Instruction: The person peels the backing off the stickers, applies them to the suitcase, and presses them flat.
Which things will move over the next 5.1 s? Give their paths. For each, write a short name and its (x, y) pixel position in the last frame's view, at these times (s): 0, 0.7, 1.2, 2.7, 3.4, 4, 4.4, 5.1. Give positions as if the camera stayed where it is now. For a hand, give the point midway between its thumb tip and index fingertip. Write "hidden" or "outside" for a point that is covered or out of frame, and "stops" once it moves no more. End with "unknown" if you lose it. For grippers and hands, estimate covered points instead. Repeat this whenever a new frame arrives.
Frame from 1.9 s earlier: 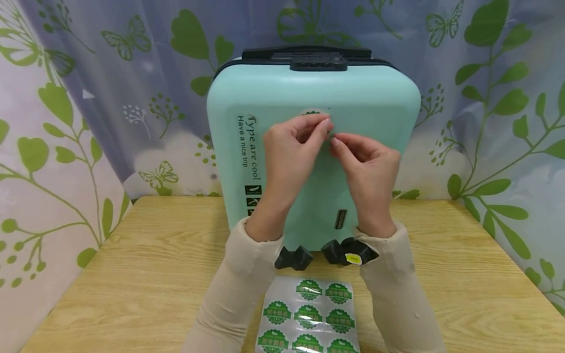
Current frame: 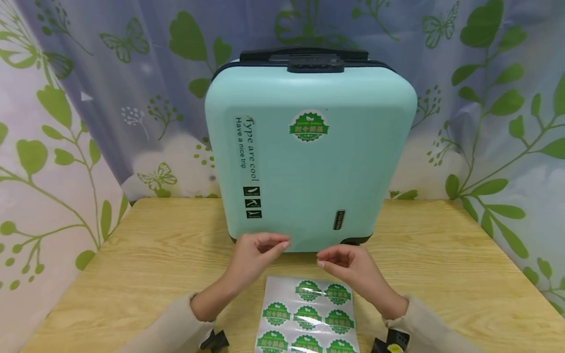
left hand: (290, 238) (293, 268) (292, 273) stops
right hand: (316, 256) (313, 272) (310, 277) stops

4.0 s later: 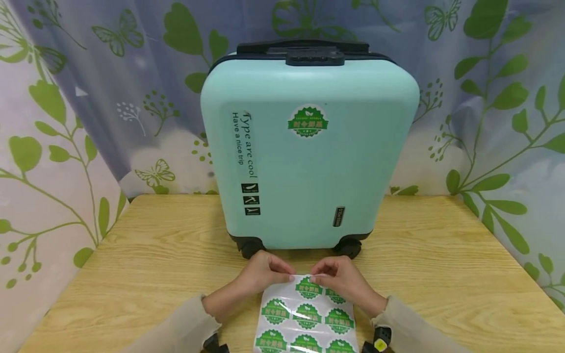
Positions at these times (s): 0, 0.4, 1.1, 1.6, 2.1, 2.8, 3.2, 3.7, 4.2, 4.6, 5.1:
round green sticker: (308, 287) (309, 287) (308, 288) (307, 286) (307, 284) (307, 283) (308, 284) (308, 282) (311, 281) (313, 280) (313, 274)
right hand: (309, 271) (309, 272) (308, 272) (308, 271) (309, 269) (311, 268) (311, 268) (312, 267) (314, 266) (316, 265) (315, 260)

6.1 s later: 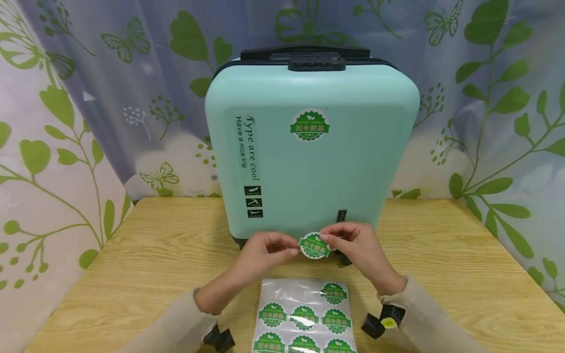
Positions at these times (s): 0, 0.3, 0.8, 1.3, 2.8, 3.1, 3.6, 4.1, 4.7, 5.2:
round green sticker: (314, 246) (310, 235) (311, 223) (312, 218) (305, 172) (306, 168) (307, 164) (307, 161) stops
left hand: (298, 246) (297, 232) (297, 222) (297, 214) (288, 174) (290, 171) (291, 167) stops
right hand: (319, 232) (317, 223) (318, 212) (317, 205) (320, 178) (321, 173) (321, 168) stops

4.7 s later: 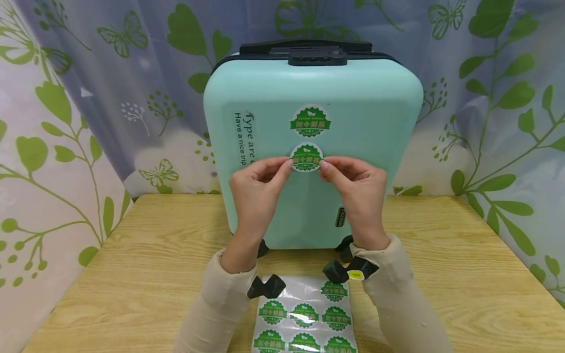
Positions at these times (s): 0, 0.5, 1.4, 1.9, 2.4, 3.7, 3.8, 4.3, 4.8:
left hand: (292, 161) (292, 161) (292, 160) (291, 158) (291, 159) (295, 155) (296, 153) (305, 150) (311, 149)

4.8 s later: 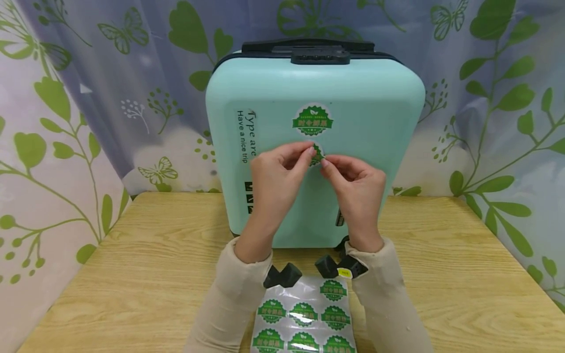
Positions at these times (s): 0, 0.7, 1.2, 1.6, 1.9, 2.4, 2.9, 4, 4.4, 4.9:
left hand: (313, 148) (320, 150) (325, 159) (321, 171) (317, 181) (318, 207) (323, 235) (321, 269) (322, 270) (320, 276)
right hand: (321, 160) (322, 162) (333, 175) (335, 200) (336, 218) (340, 240) (340, 255) (339, 273) (336, 275) (334, 278)

